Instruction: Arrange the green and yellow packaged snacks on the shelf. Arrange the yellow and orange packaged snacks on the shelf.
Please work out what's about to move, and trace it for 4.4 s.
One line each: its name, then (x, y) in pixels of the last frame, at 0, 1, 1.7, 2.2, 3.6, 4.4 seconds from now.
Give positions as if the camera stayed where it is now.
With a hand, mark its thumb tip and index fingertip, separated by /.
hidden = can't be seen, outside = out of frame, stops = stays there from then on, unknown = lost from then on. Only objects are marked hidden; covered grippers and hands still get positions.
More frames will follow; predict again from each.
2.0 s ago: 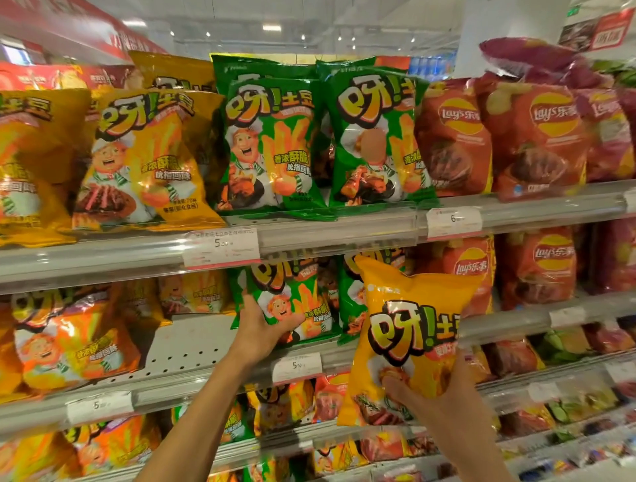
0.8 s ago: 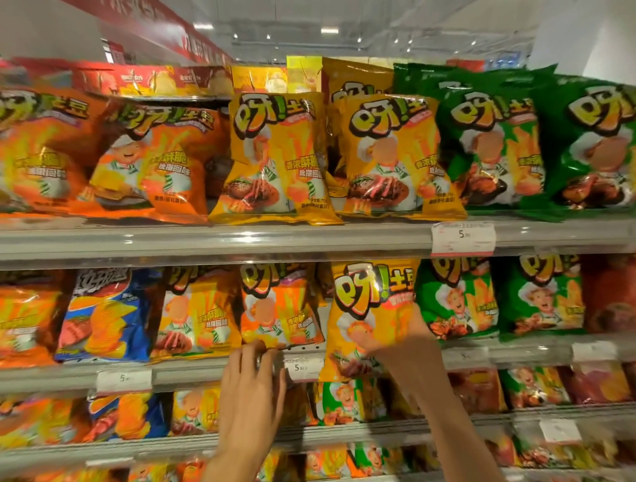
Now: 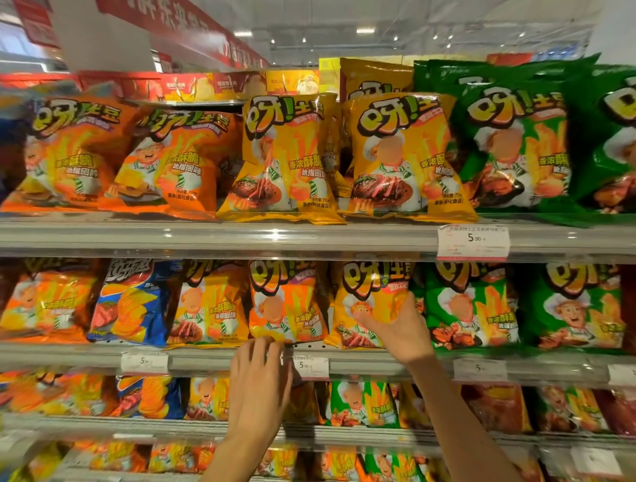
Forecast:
yellow potato snack bag: (209, 303) (209, 303) (201, 305) (190, 302) (292, 302) (243, 297)
orange potato snack bag: (286, 301) (286, 301) (281, 303) (272, 303) (395, 352) (261, 350)
left hand: (287, 367)/(281, 355) (194, 314)/(174, 296) (216, 304)/(208, 301) (200, 306)/(197, 306) (309, 320)/(282, 299) (190, 353)/(191, 334)
right hand: (353, 308)/(399, 288) (271, 313)/(310, 291) (265, 312)/(277, 302) (252, 306)/(283, 290) (368, 376)/(407, 355) (219, 379)/(277, 350)

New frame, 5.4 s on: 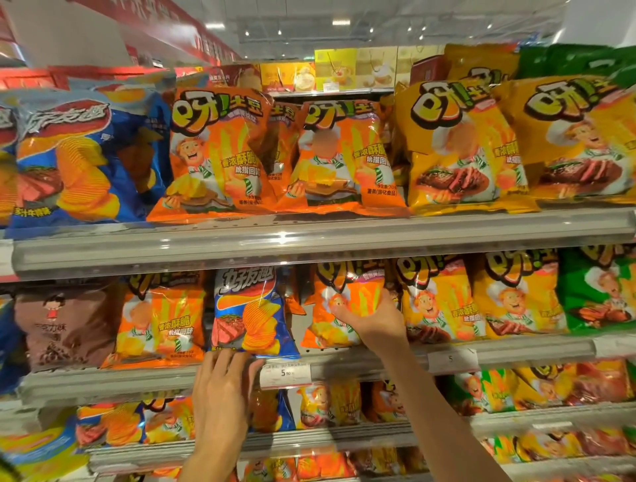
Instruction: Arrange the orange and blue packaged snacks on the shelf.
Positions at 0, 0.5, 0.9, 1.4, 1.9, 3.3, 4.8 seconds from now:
orange potato snack bag: (348, 304) (346, 303) (347, 300) (364, 303) stops
orange potato snack bag: (161, 317) (161, 317) (161, 317) (161, 317) (165, 318) (240, 311) hidden
blue chip bag: (249, 312) (249, 312) (249, 312) (249, 312) (247, 310) (327, 322) (224, 334)
left hand: (260, 361)/(250, 364) (260, 359)/(252, 367) (256, 361)/(250, 369) (177, 363)/(175, 356) (145, 330)/(130, 313) (236, 326)/(218, 305) (126, 383)/(115, 372)
right hand: (331, 307)/(360, 299) (329, 308)/(368, 292) (340, 310)/(381, 292) (284, 324)/(306, 301) (232, 317)/(256, 302) (306, 337)/(335, 314) (197, 360)/(230, 326)

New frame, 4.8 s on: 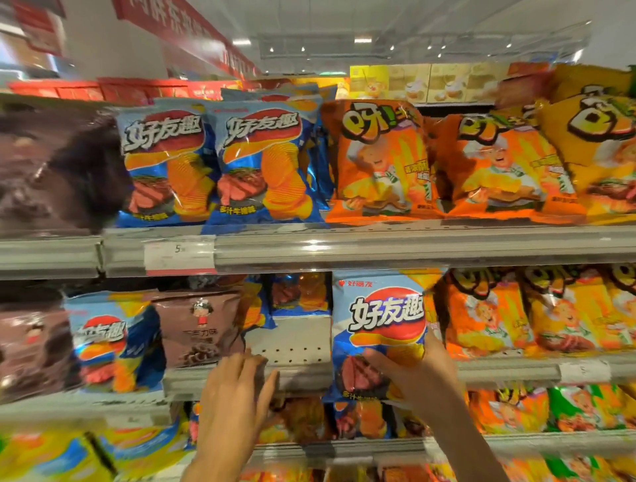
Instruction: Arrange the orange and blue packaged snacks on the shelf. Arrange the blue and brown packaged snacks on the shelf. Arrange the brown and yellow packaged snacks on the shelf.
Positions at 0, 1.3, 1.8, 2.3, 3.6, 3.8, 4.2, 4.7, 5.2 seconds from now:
blue chip bag: (382, 334) (299, 316) (285, 314) stops
blue chip bag: (113, 341) (113, 341) (113, 341) (116, 339) (100, 354) (122, 360) (193, 315) (204, 318) (219, 318)
brown chocolate ring snack bag: (199, 329) (199, 329) (199, 329) (207, 327) (224, 317) (250, 323) (309, 372) (328, 399) (309, 402)
left hand: (275, 378)/(264, 368) (245, 370)/(238, 376) (176, 386)/(179, 377) (100, 360)/(73, 338) (76, 379)/(91, 362) (104, 382)/(93, 378) (189, 329)/(181, 320) (198, 334)/(187, 329) (216, 337)/(208, 330)
right hand: (364, 358)/(382, 327) (287, 328)/(323, 312) (280, 334)/(303, 311) (167, 345)/(231, 305) (187, 327)/(235, 296) (214, 335)/(256, 302) (272, 382)/(319, 352) (293, 407)/(342, 377) (275, 411)/(322, 381)

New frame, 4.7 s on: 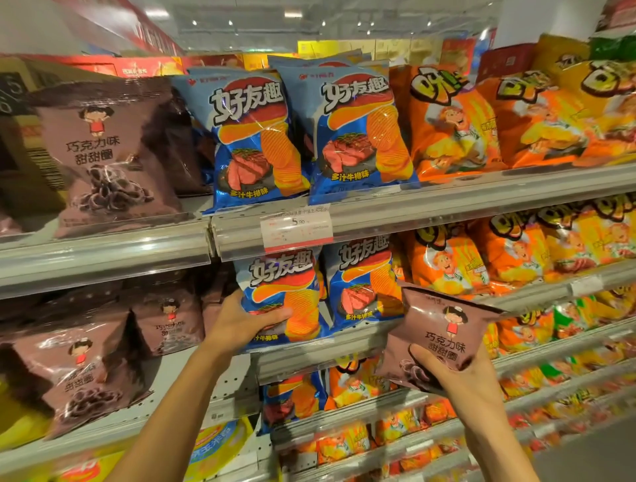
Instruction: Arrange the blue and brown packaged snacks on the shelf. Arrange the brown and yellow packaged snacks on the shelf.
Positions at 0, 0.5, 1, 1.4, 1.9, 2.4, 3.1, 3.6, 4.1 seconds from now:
brown chocolate ring snack bag: (437, 341) (420, 347) (336, 364) (222, 375) (187, 357) (183, 355) stops
small yellow noodle snack bag: (18, 412) (18, 412) (18, 412) (18, 412) (18, 412) (18, 412) (18, 412) (3, 406) (8, 404)
left hand: (291, 311)/(278, 309) (306, 311)/(289, 309) (257, 341)/(232, 320) (123, 433)/(116, 435) (138, 444)/(124, 438) (133, 430)/(122, 434) outside outside outside
right hand: (413, 353)/(439, 321) (397, 361)/(421, 329) (310, 387)/(346, 339) (189, 401)/(230, 355) (171, 377)/(188, 346) (159, 369)/(196, 350) (24, 447)/(53, 407) outside/(19, 396) outside

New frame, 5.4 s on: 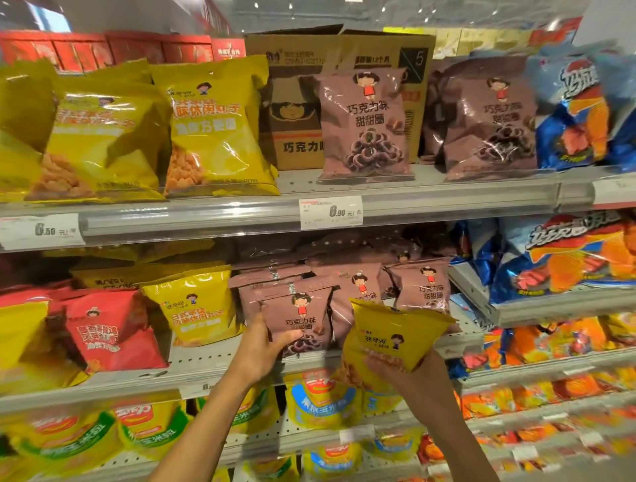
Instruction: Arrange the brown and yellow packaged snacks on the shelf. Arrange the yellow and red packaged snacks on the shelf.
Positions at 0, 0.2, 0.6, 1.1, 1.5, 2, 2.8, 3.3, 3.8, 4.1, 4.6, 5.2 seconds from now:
small yellow noodle snack bag: (390, 347) (375, 351) (297, 359) (178, 333) (190, 326) (194, 327) (199, 325) stops
small yellow noodle snack bag: (26, 350) (26, 350) (26, 350) (26, 350) (26, 350) (26, 350) (26, 350) (23, 348) (21, 348) (22, 347) outside (89, 327)
small red noodle snack bag: (112, 331) (112, 331) (112, 331) (112, 331) (112, 331) (112, 331) (112, 331) (109, 329) (126, 325) (116, 329) (101, 326) (120, 384)
left hand: (303, 333)/(293, 315) (297, 333)/(280, 315) (213, 349)/(214, 352) (111, 379)/(114, 383) (122, 385)/(119, 389) (119, 389)/(114, 390) (1, 405)/outside (10, 392)/outside (30, 381)/(0, 341) (27, 382)/(13, 343) (15, 381)/(10, 358) (101, 358)/(99, 338)
right hand: (369, 363)/(381, 335) (356, 370)/(367, 341) (276, 380)/(297, 352) (160, 352)/(177, 326) (177, 342)/(191, 321) (178, 348)/(204, 325) (110, 365)/(129, 352) (77, 347)/(133, 311) (86, 348)/(148, 305) (80, 345)/(136, 310) (76, 341)/(132, 315) (59, 405)/(155, 364)

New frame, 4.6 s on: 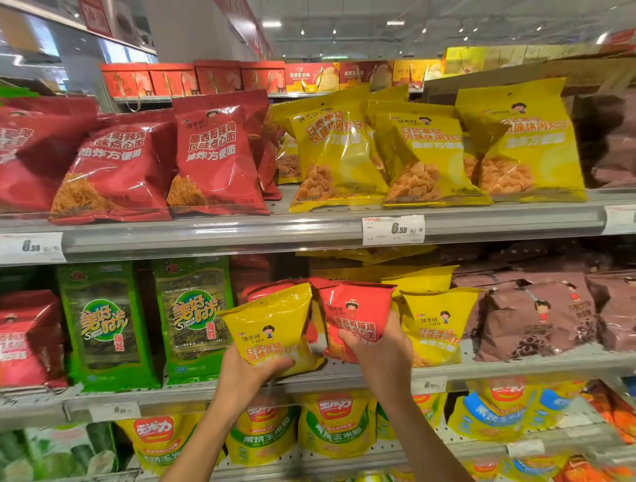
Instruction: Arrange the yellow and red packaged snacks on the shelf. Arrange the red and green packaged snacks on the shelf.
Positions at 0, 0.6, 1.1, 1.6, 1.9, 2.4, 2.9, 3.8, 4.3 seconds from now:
small yellow noodle snack bag: (271, 332) (343, 321) (351, 319) stops
small red noodle snack bag: (354, 320) (444, 370) (458, 404) (412, 391) (351, 363) (276, 335) (279, 334) (276, 339) (276, 339)
left hand: (292, 366)/(278, 345) (358, 349)/(343, 331) (362, 342)/(355, 329) (346, 356)/(324, 329) (282, 365)/(277, 360) (210, 409)/(204, 409) (215, 404)/(212, 401) (201, 414)/(201, 391) (105, 422)/(105, 396)
right hand: (338, 332)/(376, 311) (413, 385)/(442, 356) (431, 420)/(453, 387) (387, 408)/(403, 375) (325, 381)/(347, 348) (255, 352)/(284, 324) (263, 352)/(286, 324) (282, 370)/(295, 357) (182, 351)/(229, 320)

